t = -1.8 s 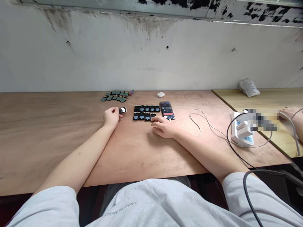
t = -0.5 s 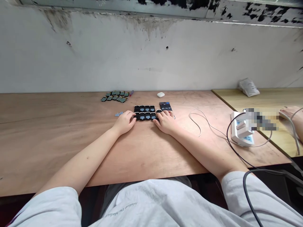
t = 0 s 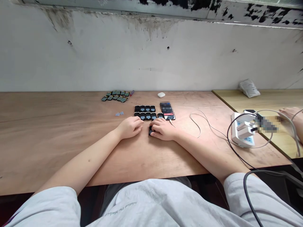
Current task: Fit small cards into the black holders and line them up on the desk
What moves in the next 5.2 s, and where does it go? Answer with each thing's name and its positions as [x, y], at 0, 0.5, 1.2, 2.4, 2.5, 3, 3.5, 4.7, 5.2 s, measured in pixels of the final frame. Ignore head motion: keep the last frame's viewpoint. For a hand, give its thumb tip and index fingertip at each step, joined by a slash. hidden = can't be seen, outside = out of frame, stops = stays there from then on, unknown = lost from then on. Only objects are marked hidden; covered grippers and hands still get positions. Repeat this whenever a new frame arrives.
black card holder: [151, 131] [146, 126] [122, 111] [122, 109] [124, 109] [118, 110] [125, 116] [126, 117] [130, 109]
left hand: [142, 127]/[145, 124] [144, 128]/[147, 126] [118, 106]/[119, 110] [122, 109]/[118, 110] [123, 108]/[118, 110] [125, 111]/[120, 108] [130, 117]/[127, 117] [122, 113]/[122, 113] [134, 115]/[134, 112]
right hand: [150, 134]/[152, 132] [152, 132]/[148, 127] [153, 130]/[151, 129] [153, 130]/[152, 129] [153, 130]/[152, 129] [153, 130]/[152, 129] [154, 130]/[152, 130] [154, 129]/[151, 129] [154, 126]/[152, 125]

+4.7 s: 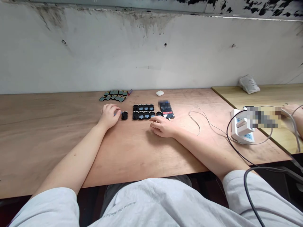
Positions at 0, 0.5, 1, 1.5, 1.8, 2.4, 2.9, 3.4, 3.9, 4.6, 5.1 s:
black card holder: [152, 115] [152, 115] [152, 115] [152, 115] [152, 115] [152, 115] [152, 115] [152, 115] hidden hidden [147, 128]
black card holder: [125, 116] [129, 108] [133, 108] [135, 108] stops
black card holder: [159, 114] [159, 114] [158, 114] [152, 121] [147, 127] [147, 130] [146, 129] [140, 122] [134, 115] stops
black card holder: [151, 108] [151, 108] [151, 108] [151, 108] [151, 108] [151, 108] [151, 108] [151, 108] [156, 107] [158, 113] [159, 115]
small blue card: hidden hidden hidden hidden hidden [147, 130] [120, 114] hidden hidden hidden hidden
left hand: [121, 113]/[121, 112] [132, 114]/[133, 112] [135, 112]/[136, 110] [137, 119]/[139, 114] [148, 131]/[149, 129] [148, 128]/[146, 130] [122, 113]/[122, 112] [135, 122]/[136, 124] [134, 121]/[137, 119] [131, 119]/[134, 115] [144, 130]/[148, 129]
right hand: [153, 128]/[151, 128] [153, 125]/[151, 124] [155, 122]/[155, 119] [154, 124]/[155, 125] [150, 133]/[148, 133] [149, 133]/[148, 131] [149, 133]/[148, 130] [152, 129]/[147, 125] [152, 119]/[153, 113] [153, 120]/[154, 117] [149, 133]/[147, 131]

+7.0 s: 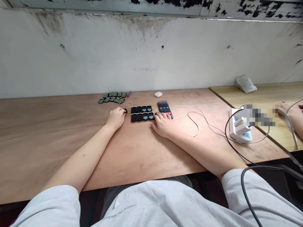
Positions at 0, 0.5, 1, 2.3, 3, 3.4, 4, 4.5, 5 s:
black card holder: [151, 116] [151, 116] [151, 116] [151, 116] [151, 116] [151, 116] hidden hidden [151, 125]
black card holder: [125, 111] [134, 110] stops
black card holder: [157, 114] [153, 121] [148, 129] [144, 130] [147, 129] [127, 118] [134, 118] stops
black card holder: [149, 108] [149, 108] [149, 108] [149, 108] [149, 108] [149, 108] [154, 107] [157, 111] [158, 114]
left hand: [125, 113]/[127, 112] [135, 114]/[136, 110] [146, 134]/[148, 132] [134, 119]/[136, 121] [145, 134]/[145, 135] [127, 120]/[126, 122] [133, 122]/[136, 117] [131, 120]/[134, 115] [133, 122]/[135, 118]
right hand: [152, 124]/[153, 118] [150, 128]/[152, 127] [148, 134]/[145, 129] [147, 135]/[148, 132] [148, 133]/[147, 130] [150, 130]/[147, 127] [149, 118]/[152, 110] [150, 120]/[153, 115] [148, 126]/[153, 127]

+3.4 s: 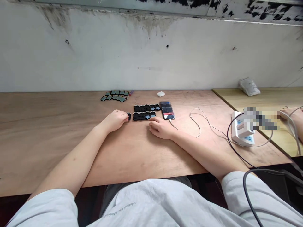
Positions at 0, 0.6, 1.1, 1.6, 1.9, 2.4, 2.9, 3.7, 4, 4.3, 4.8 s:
black card holder: [153, 115] hidden hidden [155, 124] [145, 128] [145, 128] [144, 131] [146, 128] [144, 123] [126, 110] [134, 108]
black card holder: [129, 117] [135, 117] stops
black card holder: [157, 107] [156, 106] [159, 111] [159, 114] stops
left hand: [128, 118]/[128, 121] [135, 121]/[137, 116] [132, 118]/[135, 114] [134, 120]/[136, 116] [135, 121]/[137, 117] [144, 129]/[144, 130] [145, 127]/[143, 130] [142, 132]/[145, 131] [142, 127]/[144, 128] [126, 111]/[126, 112] [134, 113]/[136, 112]
right hand: [151, 129]/[148, 126] [150, 117]/[153, 109] [151, 119]/[154, 115] [149, 125]/[154, 127] [148, 133]/[147, 131] [148, 134]/[146, 132] [146, 135]/[145, 131] [148, 133]/[149, 132] [149, 130]/[146, 125] [149, 130]/[147, 130] [149, 129]/[147, 129]

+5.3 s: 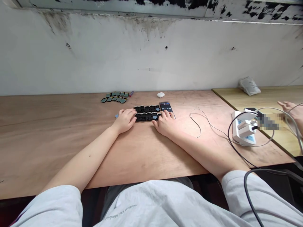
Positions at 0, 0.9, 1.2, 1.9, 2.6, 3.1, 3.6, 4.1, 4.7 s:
black card holder: [160, 115] [150, 129] [151, 129] [149, 130] [148, 127] [130, 116] [137, 118] stops
black card holder: [157, 108] [157, 108] [157, 108] [157, 108] [157, 108] [157, 108] [157, 108] [158, 109] [160, 116]
small blue card: hidden [150, 131] [140, 125] [122, 115] hidden hidden hidden hidden hidden
left hand: [135, 118]/[138, 113] [149, 131]/[149, 131] [148, 131]/[148, 132] [125, 116]/[126, 112] [147, 134]/[150, 132] [128, 118]/[129, 119] [135, 122]/[139, 118] [133, 118]/[133, 111] [132, 119]/[133, 111]
right hand: [152, 121]/[156, 119] [148, 137]/[147, 127] [147, 137]/[147, 126] [147, 138]/[147, 126] [147, 133]/[149, 126] [151, 122]/[153, 119] [153, 119]/[155, 115] [150, 121]/[154, 112] [152, 123]/[155, 122]

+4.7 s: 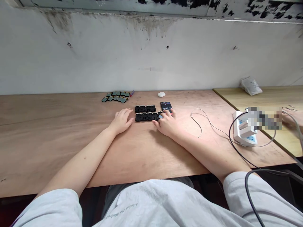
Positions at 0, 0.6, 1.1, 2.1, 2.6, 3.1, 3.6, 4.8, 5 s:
black card holder: hidden [147, 130] [148, 131] [150, 123] [128, 110] [133, 110] [136, 109] stops
left hand: [133, 118]/[134, 111] [145, 130]/[148, 130] [148, 131]/[146, 133] [146, 129]/[149, 127] [128, 112]/[129, 114] [135, 115]/[136, 112] stops
right hand: [153, 122]/[156, 122] [148, 136]/[147, 132] [147, 137]/[148, 129] [149, 129]/[149, 120] [152, 124]/[151, 121] [154, 120]/[157, 117] [154, 121]/[158, 119] [155, 121]/[159, 119] [153, 122]/[157, 123]

